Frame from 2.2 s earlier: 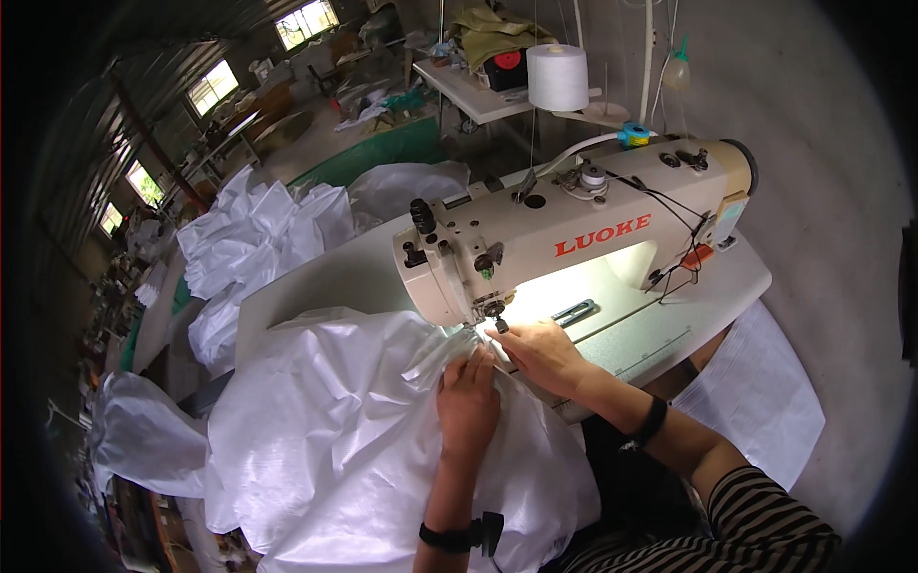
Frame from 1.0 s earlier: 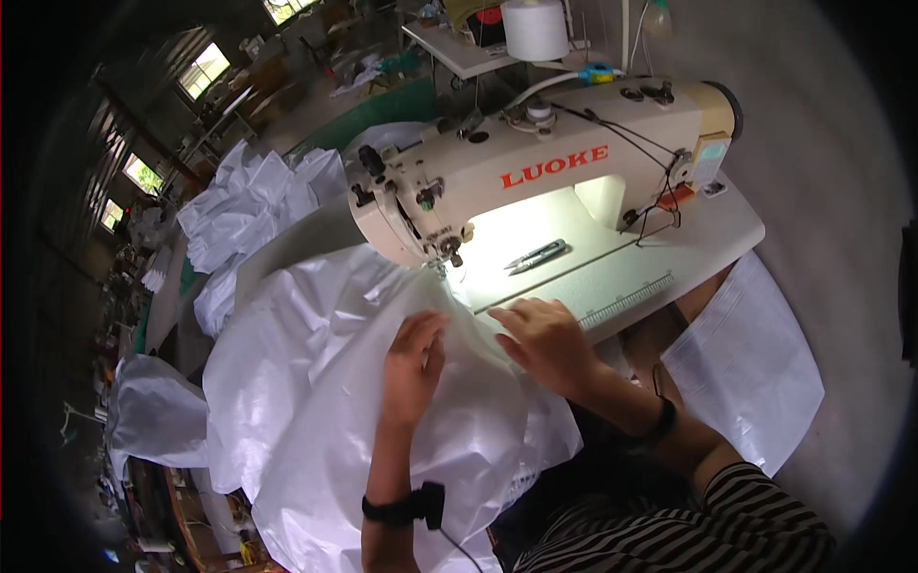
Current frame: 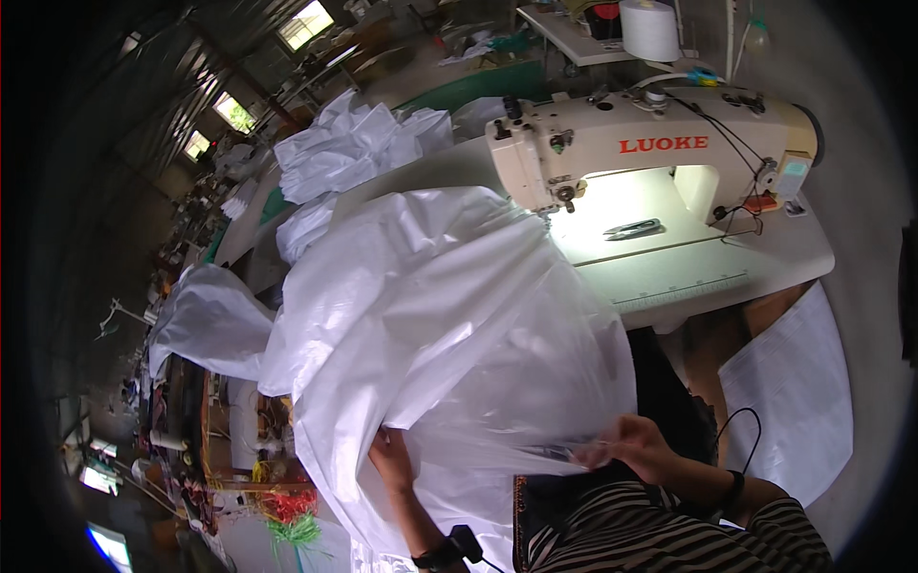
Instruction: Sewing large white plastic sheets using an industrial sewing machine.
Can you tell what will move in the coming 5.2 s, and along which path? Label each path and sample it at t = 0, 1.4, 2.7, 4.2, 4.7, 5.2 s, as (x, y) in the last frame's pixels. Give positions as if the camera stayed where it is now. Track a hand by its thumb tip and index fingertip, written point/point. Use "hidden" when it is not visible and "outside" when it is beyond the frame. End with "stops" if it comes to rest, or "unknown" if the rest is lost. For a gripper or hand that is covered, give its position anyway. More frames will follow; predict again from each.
left hand: (394, 429)/(383, 411) (469, 452)/(442, 420) (451, 469)/(450, 459) (560, 486)/(564, 476) (577, 493)/(574, 489) (586, 489)/(593, 478)
right hand: (605, 451)/(609, 454) (589, 535)/(578, 516) (581, 536)/(565, 524) (592, 479)/(593, 468) (590, 535)/(591, 526) (577, 370)/(566, 359)

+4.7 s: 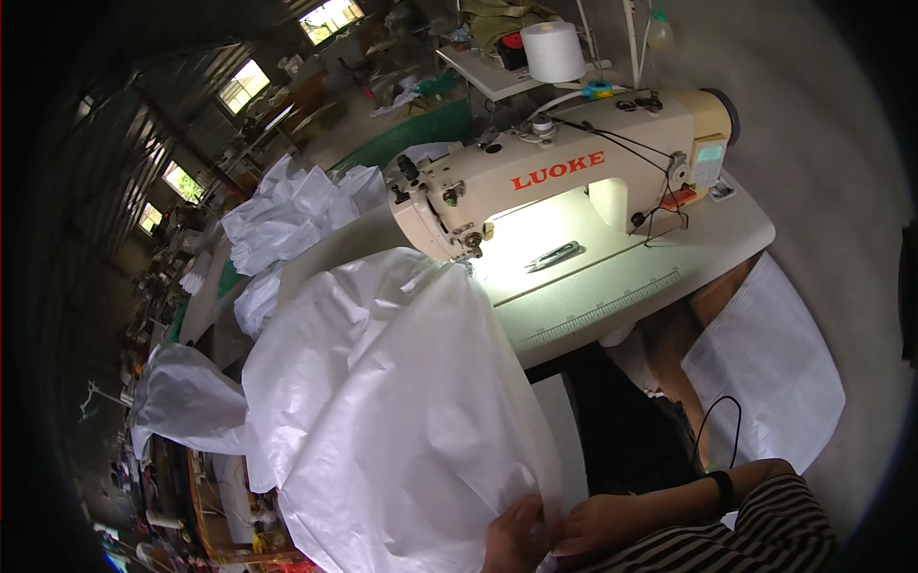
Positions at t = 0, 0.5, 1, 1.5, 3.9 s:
white plastic sheet with clear liner: (394, 408) (386, 408) (383, 383) (383, 372) (392, 405)
left hand: (544, 516)/(540, 513) (551, 511)/(555, 500) (538, 483)/(539, 474) (409, 391)/(386, 367) (469, 532)/(477, 526)
right hand: (569, 552)/(568, 544) (523, 402)/(513, 393) (522, 383)/(514, 349) (505, 369)/(498, 331) (594, 500)/(602, 506)

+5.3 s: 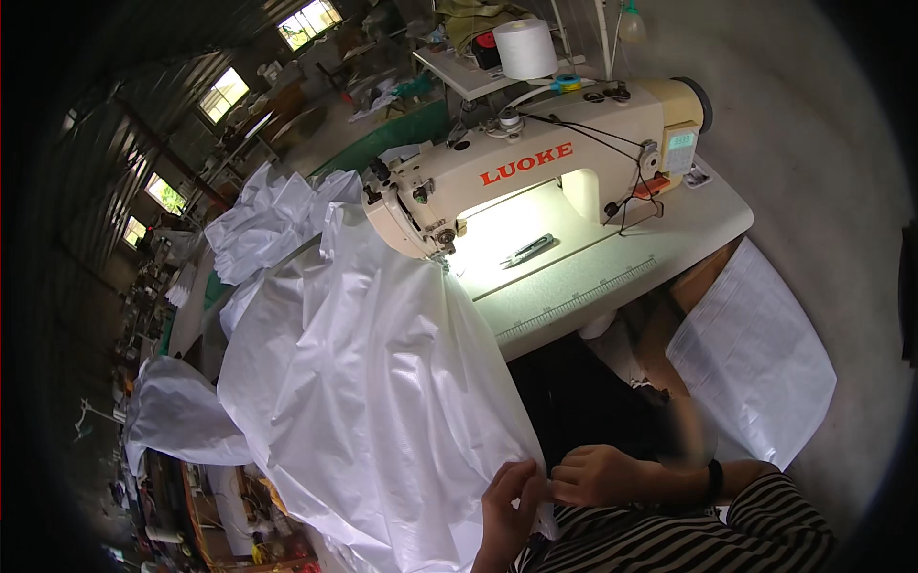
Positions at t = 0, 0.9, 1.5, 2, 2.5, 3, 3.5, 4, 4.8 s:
white plastic sheet with clear liner: (373, 394) (365, 378) (354, 332) (344, 321) (338, 330) (330, 341) (331, 340) (325, 337) (329, 344)
left hand: (537, 478)/(536, 467) (412, 426)/(387, 400) (360, 314)/(343, 288) (384, 342)/(365, 311) (374, 313)/(372, 302) (454, 373)/(450, 358) (431, 366)/(432, 359) (432, 346)/(431, 351) (470, 354)/(463, 336)
right hand: (555, 500)/(567, 491) (514, 410)/(500, 370) (479, 340)/(470, 310) (487, 330)/(474, 303) (492, 317)/(484, 294) (499, 349)/(495, 347) (481, 327)/(472, 305) (464, 331)/(467, 318) (477, 297)/(477, 279)

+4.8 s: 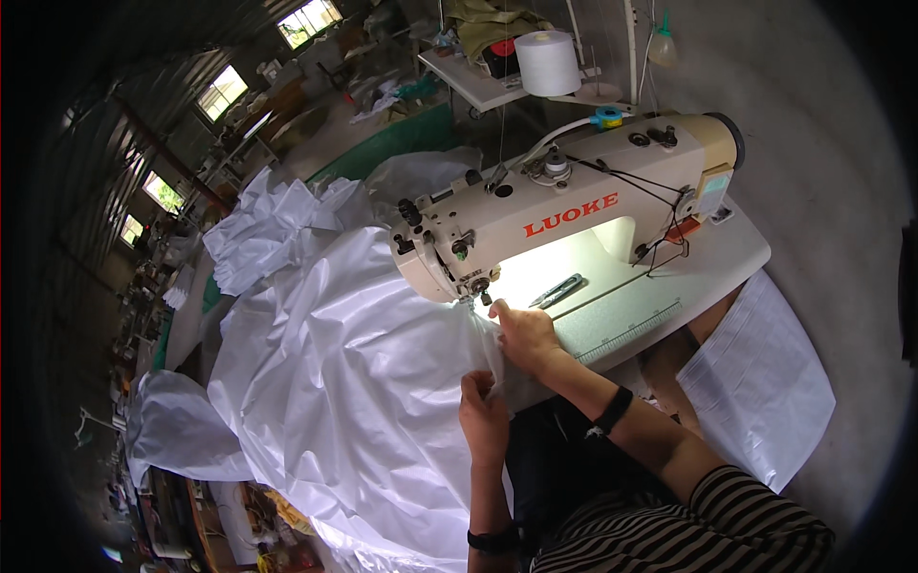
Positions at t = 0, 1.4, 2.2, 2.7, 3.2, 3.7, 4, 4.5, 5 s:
left hand: (494, 397)/(488, 378) (491, 394)/(497, 372) (506, 397)/(510, 377) (499, 387)/(496, 367) (492, 365)/(485, 344) (475, 354)/(474, 338) (474, 347)/(474, 331) (477, 357)/(479, 340) (470, 357)/(466, 341)
right hand: (498, 335)/(499, 316) (492, 357)/(495, 362) (499, 356)/(505, 350) (502, 365)/(498, 355) (490, 346)/(480, 325) (499, 288)/(500, 289) (497, 278)/(501, 282) (499, 280)/(503, 284) (501, 373)/(498, 371)

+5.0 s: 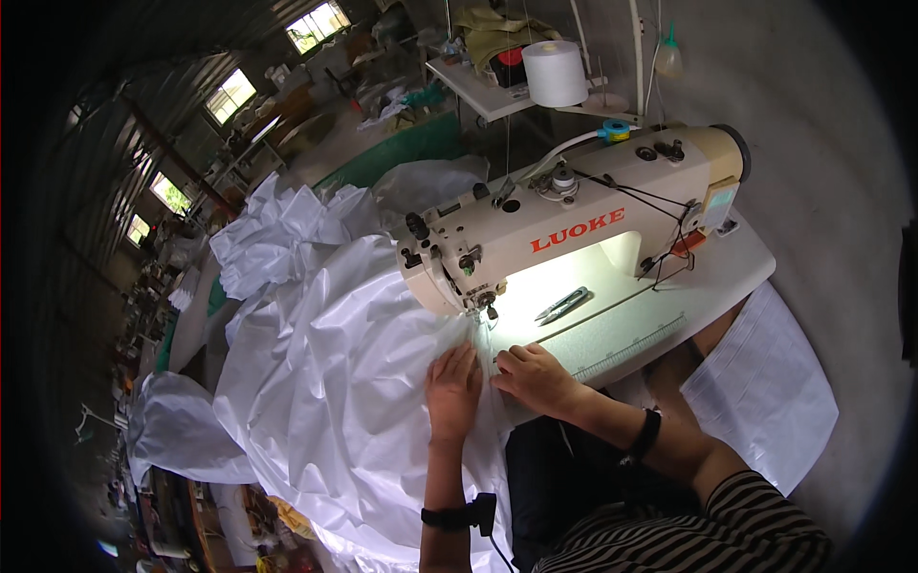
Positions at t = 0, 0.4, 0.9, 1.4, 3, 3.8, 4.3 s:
white plastic sheet with clear liner: (351, 394) (350, 395) (354, 390) (350, 399) (354, 414) (244, 397) (156, 371)
metal thread snips: (564, 305) (564, 305) (564, 305) (564, 305) (398, 417) (499, 374) (555, 346)
left hand: (476, 369)/(473, 353) (461, 360)/(462, 341) (444, 333)/(448, 321) (417, 325)/(406, 310) (404, 523)/(387, 512) (368, 491)/(334, 468) (202, 309)/(164, 286)
right hand: (507, 385)/(504, 383) (511, 393)/(506, 384) (496, 371)/(491, 357) (478, 387)/(468, 367) (419, 425)/(417, 415) (572, 344)/(562, 334) (566, 350)/(560, 335)

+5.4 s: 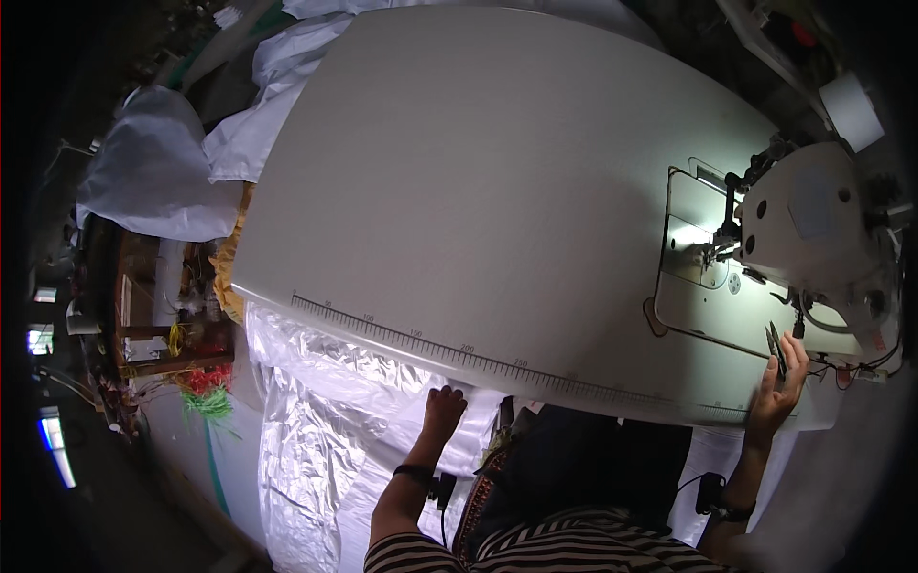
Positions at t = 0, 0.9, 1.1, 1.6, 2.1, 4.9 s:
white plastic sheet: (470, 437) (462, 455) (445, 481) (413, 565) (547, 342) (438, 346)
left hand: (459, 409)/(459, 407) (510, 511)/(493, 481) (509, 487)/(508, 477) (54, 272)/(61, 251) (500, 152)/(478, 97) (466, 350)/(468, 342)
right hand: (775, 360)/(778, 342) (534, 445)/(537, 434) (524, 501)/(550, 487) (733, 459)/(734, 474) (722, 501)/(731, 491) (411, 191)/(394, 149)

